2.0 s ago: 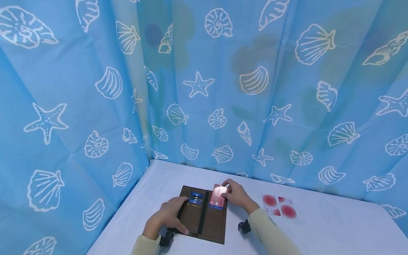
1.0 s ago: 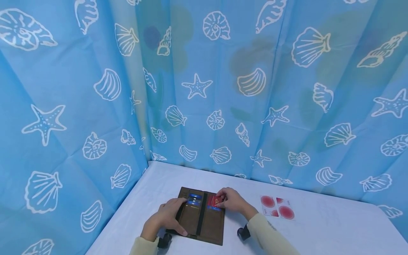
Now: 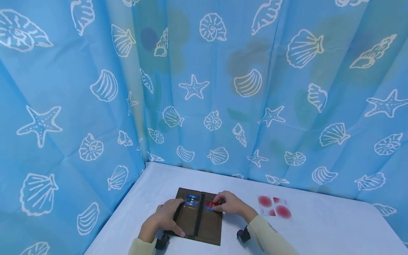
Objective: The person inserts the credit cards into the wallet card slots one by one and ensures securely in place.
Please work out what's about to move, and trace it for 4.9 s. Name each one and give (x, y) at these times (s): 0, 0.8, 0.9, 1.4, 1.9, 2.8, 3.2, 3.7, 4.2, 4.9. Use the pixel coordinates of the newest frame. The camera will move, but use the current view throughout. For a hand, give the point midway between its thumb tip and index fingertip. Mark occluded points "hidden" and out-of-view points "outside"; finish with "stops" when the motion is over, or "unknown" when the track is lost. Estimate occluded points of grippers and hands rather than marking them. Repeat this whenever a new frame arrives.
right hand: (216, 203) (217, 203) (217, 203) (217, 204) (217, 205) (222, 201) (241, 199) (260, 197) (265, 197) (264, 201)

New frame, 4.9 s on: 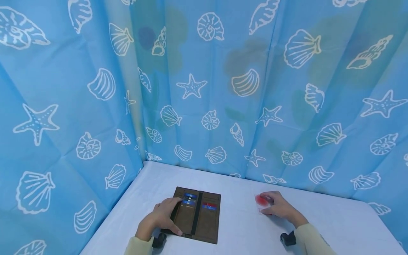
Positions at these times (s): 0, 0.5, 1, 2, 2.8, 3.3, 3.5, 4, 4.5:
white card with red circle: (263, 203) (262, 204) (261, 208) (260, 210) (252, 199) (243, 194) (237, 192) (221, 190) (214, 192)
right hand: (261, 200) (261, 201) (260, 203) (259, 204) (251, 193) (246, 185) (241, 183) (226, 182) (219, 184)

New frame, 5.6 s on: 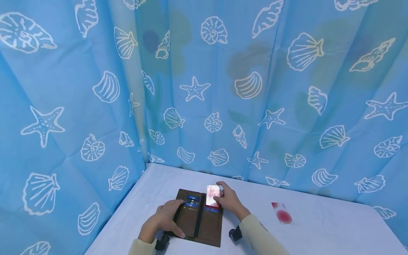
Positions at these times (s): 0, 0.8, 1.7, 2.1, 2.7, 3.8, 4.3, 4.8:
white card with red circle: (213, 196) (213, 200) (213, 201) (213, 202) (213, 203) stops
right hand: (218, 188) (218, 195) (217, 197) (217, 197) (216, 198) (216, 200) stops

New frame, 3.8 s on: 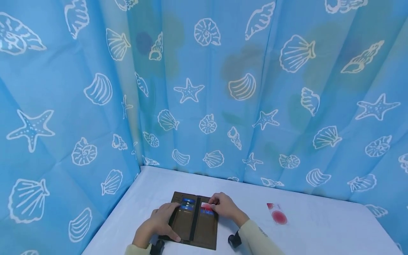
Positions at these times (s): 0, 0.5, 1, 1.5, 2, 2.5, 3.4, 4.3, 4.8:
right hand: (212, 202) (212, 202) (212, 203) (212, 204) (217, 204) (241, 203) (265, 197) (273, 203) (273, 206)

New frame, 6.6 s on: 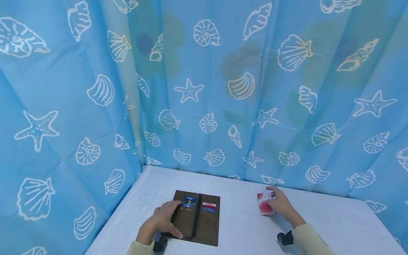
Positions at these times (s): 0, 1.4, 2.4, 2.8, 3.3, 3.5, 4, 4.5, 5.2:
white card with red circle: (265, 203) (217, 193) (212, 194) (212, 194) (211, 195) (211, 195) (211, 197) (211, 198) (211, 202)
right hand: (267, 193) (222, 184) (218, 185) (218, 186) (216, 186) (217, 186) (216, 193) (216, 195) (217, 198)

